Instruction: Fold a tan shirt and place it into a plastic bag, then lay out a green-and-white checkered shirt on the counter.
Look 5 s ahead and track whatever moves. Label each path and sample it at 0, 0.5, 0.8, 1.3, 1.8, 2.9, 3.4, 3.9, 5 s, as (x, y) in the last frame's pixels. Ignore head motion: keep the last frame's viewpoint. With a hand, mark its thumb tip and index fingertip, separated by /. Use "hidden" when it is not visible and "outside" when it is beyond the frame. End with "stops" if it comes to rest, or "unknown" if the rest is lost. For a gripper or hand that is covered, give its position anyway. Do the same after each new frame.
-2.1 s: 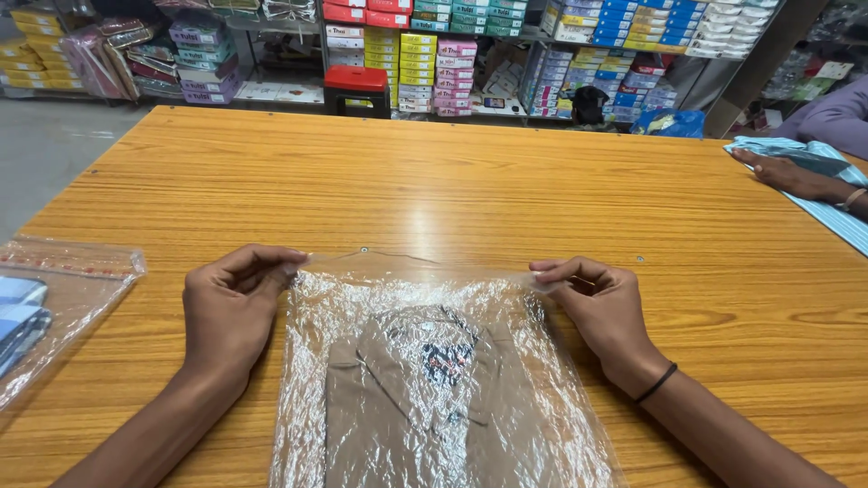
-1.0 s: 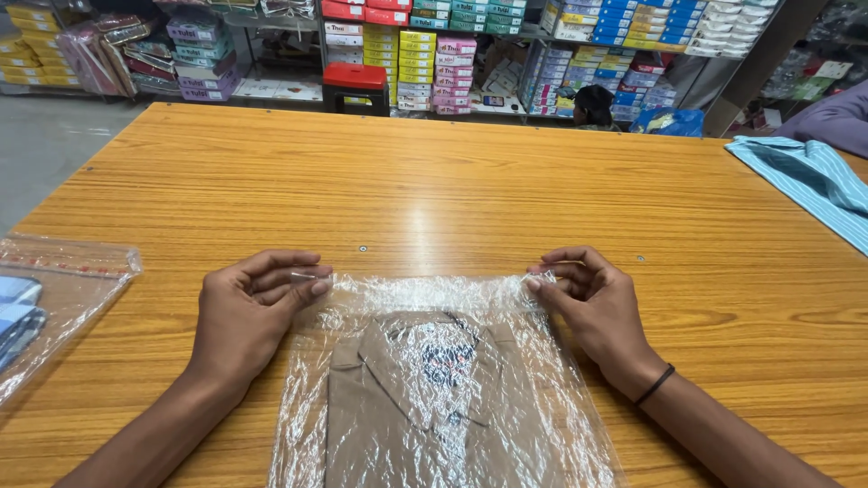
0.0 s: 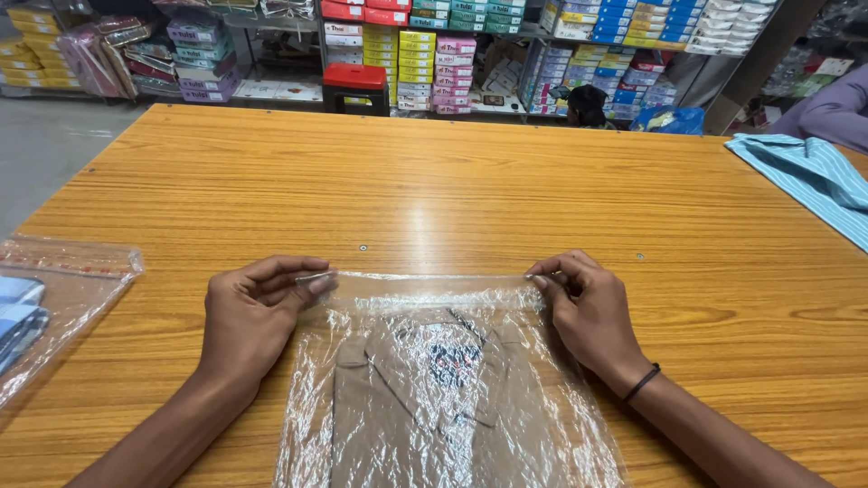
tan shirt in clear plastic bag: (442, 415) (447, 414) (447, 413) (447, 414) (448, 415) (446, 426) (445, 425) (459, 320) (436, 338)
left hand: (317, 287)/(323, 270) (315, 285)/(328, 269) (310, 278)/(326, 263) (305, 285)/(324, 274) (329, 297)/(327, 292) (337, 303)/(342, 291) (354, 303)/(343, 263) (368, 361)/(388, 307) (377, 356)/(388, 295)
right hand: (537, 282)/(531, 278) (544, 286)/(535, 277) (545, 285)/(537, 277) (542, 282)/(534, 275) (520, 294)/(535, 287) (515, 304)/(515, 274) (484, 366)/(453, 307) (545, 278)/(570, 242) (585, 272)/(554, 249)

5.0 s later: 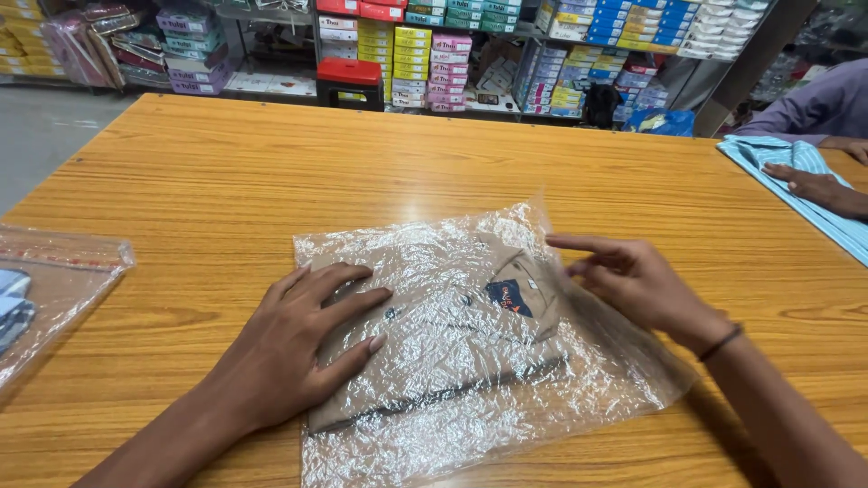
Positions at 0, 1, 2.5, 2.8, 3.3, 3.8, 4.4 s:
left hand: (379, 348)/(389, 288) (380, 367)/(405, 297) (404, 406)/(430, 332) stops
right hand: (584, 269)/(554, 246) (514, 314)/(518, 250) (503, 335)/(491, 261) (502, 334)/(489, 262) unknown

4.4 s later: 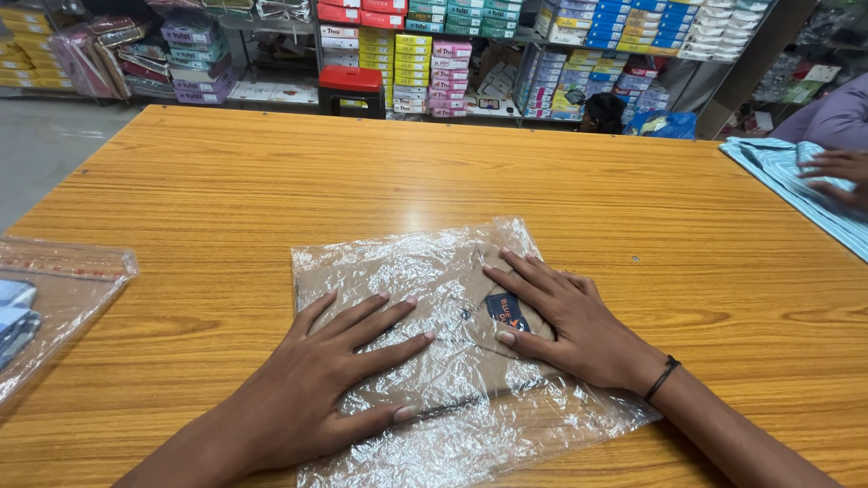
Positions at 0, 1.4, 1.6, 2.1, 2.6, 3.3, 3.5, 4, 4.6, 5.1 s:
tan shirt in clear plastic bag: (435, 346) (429, 338) (432, 338) (408, 286) (199, 198) outside outside outside (10, 405) (26, 400)
left hand: (401, 416)/(427, 340) (329, 301)/(264, 237) (355, 306)/(313, 264) (327, 294)/(302, 216) (99, 182)/outside outside outside outside outside outside
right hand: (504, 338)/(489, 268) (505, 332)/(495, 261) (505, 334)/(499, 256) (598, 243)/(596, 197) (558, 255)/(574, 218) (532, 271)/(556, 219) (528, 272)/(552, 220) (523, 278)/(541, 220) (521, 285)/(537, 220) (480, 339)/(470, 274)

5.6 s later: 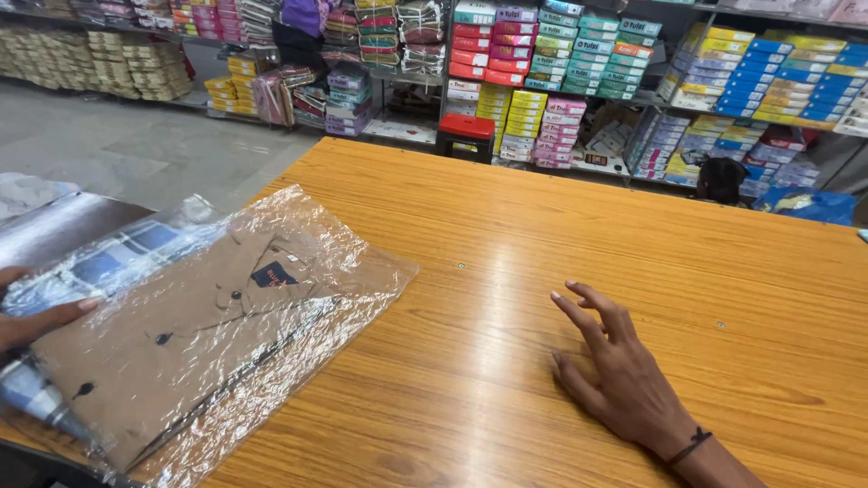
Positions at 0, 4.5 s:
tan shirt in clear plastic bag: (197, 332) (245, 349)
left hand: (89, 305)/(65, 307) (340, 97)/(327, 121)
right hand: (555, 360)/(556, 298) outside

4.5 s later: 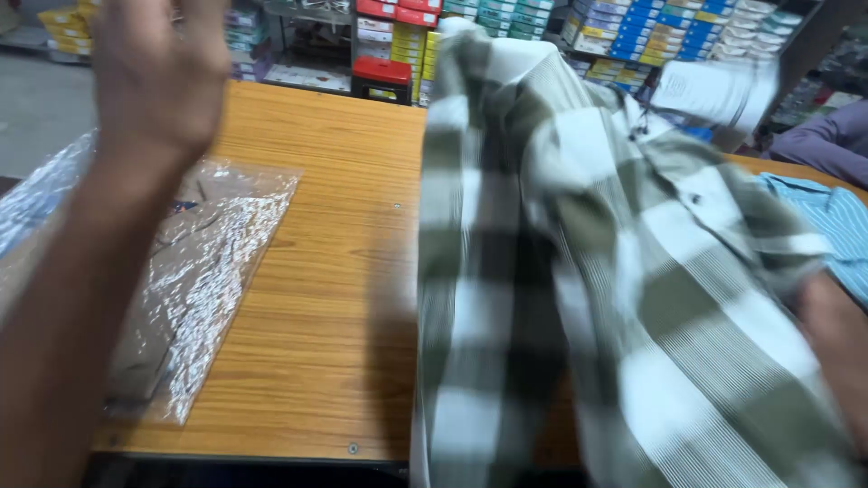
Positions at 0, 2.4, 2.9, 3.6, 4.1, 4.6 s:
green-and-white checkered shirt: (610, 278) hidden (628, 170) (443, 271) (525, 182) (454, 227)
left hand: outside/(205, 21) (321, 457)/(332, 436) (230, 185)/(251, 166) (296, 324)/(325, 274) (291, 180)/(325, 146) (252, 265)/(283, 237)

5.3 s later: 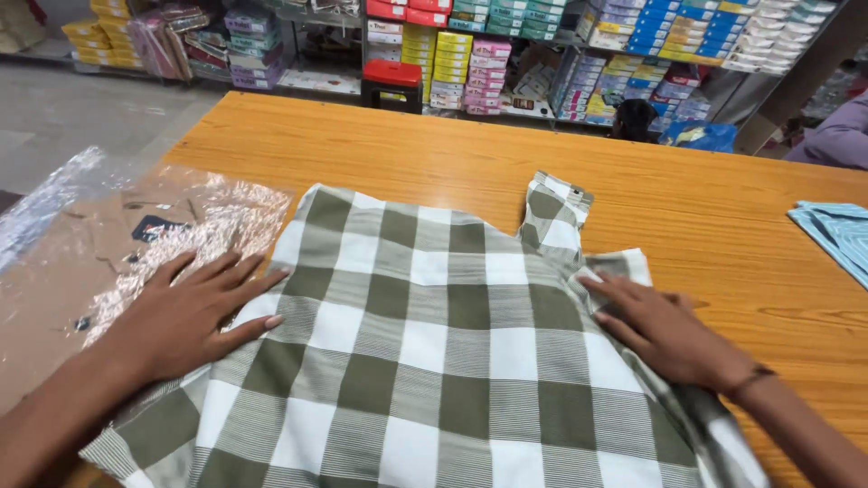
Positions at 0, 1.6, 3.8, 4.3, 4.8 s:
green-and-white checkered shirt: (427, 352) (455, 333) hidden (448, 384) (448, 384)
left hand: (270, 326)/(286, 265) (249, 316)/(253, 271) outside/(276, 428) (228, 485)/(269, 424) outside
right hand: (610, 325)/(584, 279) (618, 144)/(626, 104) unknown

